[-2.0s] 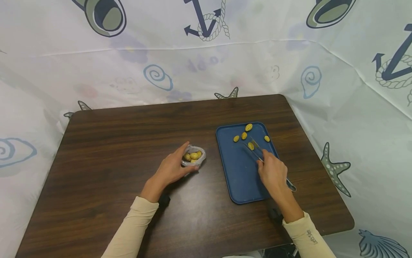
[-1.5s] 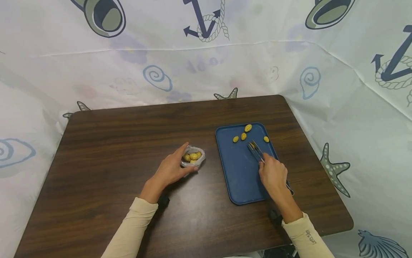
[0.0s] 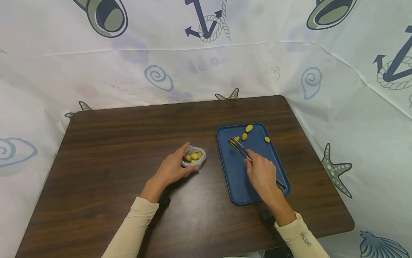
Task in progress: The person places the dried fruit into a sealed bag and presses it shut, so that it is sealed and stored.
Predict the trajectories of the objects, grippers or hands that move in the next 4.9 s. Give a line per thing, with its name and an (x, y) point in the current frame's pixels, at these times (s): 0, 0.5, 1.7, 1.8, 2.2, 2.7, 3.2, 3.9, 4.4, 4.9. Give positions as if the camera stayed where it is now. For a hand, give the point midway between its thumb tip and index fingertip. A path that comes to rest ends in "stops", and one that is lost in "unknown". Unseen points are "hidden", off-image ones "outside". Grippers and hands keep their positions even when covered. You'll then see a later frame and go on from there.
metal tongs: (256, 163) (250, 162) (240, 161) (239, 161) (231, 162) (225, 164) (238, 161) (245, 159) (249, 157) (253, 156)
yellow dried olive: (232, 142) (225, 142) (213, 145) (211, 146) (202, 149) (195, 153) (194, 157) stops
right hand: (240, 156) (234, 156) (223, 156) (221, 156) (213, 157) (207, 159) (219, 155) (229, 152) (233, 151) (238, 149)

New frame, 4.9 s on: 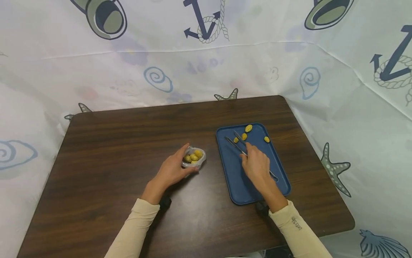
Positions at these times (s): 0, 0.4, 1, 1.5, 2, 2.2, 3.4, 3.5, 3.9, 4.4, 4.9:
metal tongs: (252, 156) (254, 156) (255, 157) (254, 157) (253, 157) (251, 157) (234, 156) (234, 156) (231, 158) stops
yellow dried olive: (236, 140) (236, 140) (237, 138) (234, 136) (230, 136) (227, 136) (205, 140) (204, 140) (200, 144) (195, 149) (188, 158)
right hand: (237, 149) (240, 149) (241, 152) (240, 153) (237, 150) (235, 150) (217, 150) (217, 151) (213, 153) (209, 156) (210, 155)

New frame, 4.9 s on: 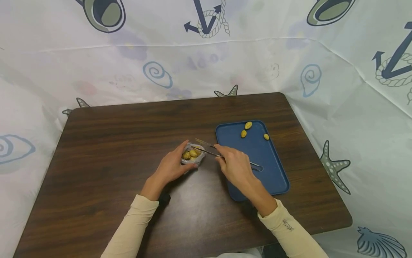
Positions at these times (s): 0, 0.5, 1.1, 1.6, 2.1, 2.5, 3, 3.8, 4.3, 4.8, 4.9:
metal tongs: (227, 156) (237, 156) (246, 156) (251, 156) (253, 156) (255, 154) (257, 154) (258, 153) (257, 154) (253, 155) (252, 155)
yellow dried olive: (243, 133) (243, 133) (243, 133) (243, 133) (243, 133) (243, 133) (243, 133) (245, 132) (240, 132) (230, 134) (228, 134)
right hand: (209, 152) (218, 151) (229, 151) (234, 150) (239, 149) (243, 149) (245, 146) (247, 148) (243, 147) (237, 148) (236, 148)

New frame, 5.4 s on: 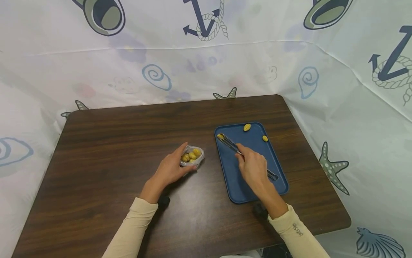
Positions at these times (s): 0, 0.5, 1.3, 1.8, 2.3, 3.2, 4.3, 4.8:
metal tongs: (247, 156) (243, 158) (233, 159) (227, 162) (226, 163) (234, 159) (249, 157) (256, 154)
yellow dried olive: (220, 137) (215, 140) (202, 146) (197, 151) (191, 156) (191, 156) hidden hidden
right hand: (230, 150) (226, 152) (215, 155) (210, 159) (208, 159) (214, 154) (234, 150) (241, 147)

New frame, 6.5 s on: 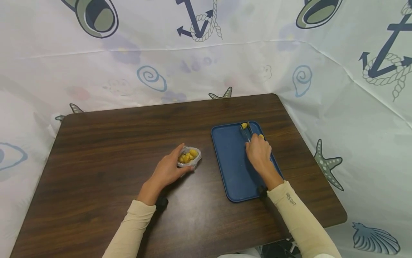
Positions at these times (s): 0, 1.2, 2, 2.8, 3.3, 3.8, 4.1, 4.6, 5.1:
metal tongs: (257, 147) (251, 149) (248, 149) (243, 154) (236, 156) (231, 160) (228, 163) (223, 163) (217, 163)
large yellow dried olive: (245, 125) (234, 127) (229, 127) (221, 131) (213, 134) (205, 138) (201, 142) (196, 144) (189, 146)
right hand: (244, 142) (239, 145) (236, 146) (229, 149) (222, 152) (216, 156) (213, 158) (208, 159) (202, 160)

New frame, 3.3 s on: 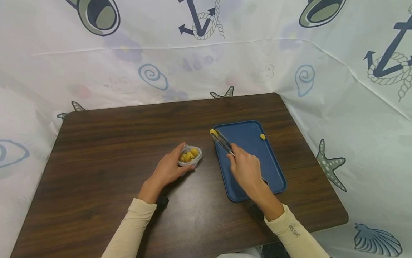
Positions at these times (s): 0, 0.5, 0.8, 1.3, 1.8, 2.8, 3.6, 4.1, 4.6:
metal tongs: (237, 156) (232, 159) (229, 162) (224, 163) (218, 163) (230, 159) (243, 156) (250, 155) (257, 156)
large yellow dried olive: (214, 133) (206, 138) (202, 141) (197, 144) (190, 145) (185, 151) stops
right hand: (223, 151) (217, 156) (214, 157) (209, 159) (203, 159) (214, 152) (228, 150) (236, 150) (243, 148)

